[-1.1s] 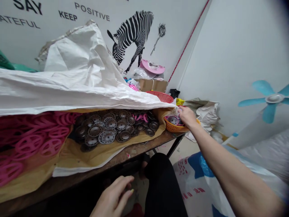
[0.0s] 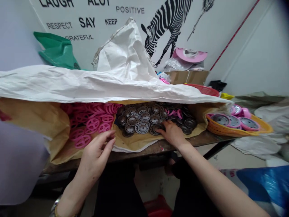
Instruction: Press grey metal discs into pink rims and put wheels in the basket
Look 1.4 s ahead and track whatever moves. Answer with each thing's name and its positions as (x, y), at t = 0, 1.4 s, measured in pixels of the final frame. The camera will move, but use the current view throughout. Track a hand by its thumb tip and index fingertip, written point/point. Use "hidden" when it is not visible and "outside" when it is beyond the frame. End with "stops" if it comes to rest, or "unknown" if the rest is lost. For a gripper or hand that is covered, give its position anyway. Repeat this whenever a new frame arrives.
grey metal disc: (158, 128) (199, 131)
left hand: (116, 140)/(117, 132) (177, 109)/(175, 110)
right hand: (158, 129)/(161, 126) (204, 130)/(201, 135)

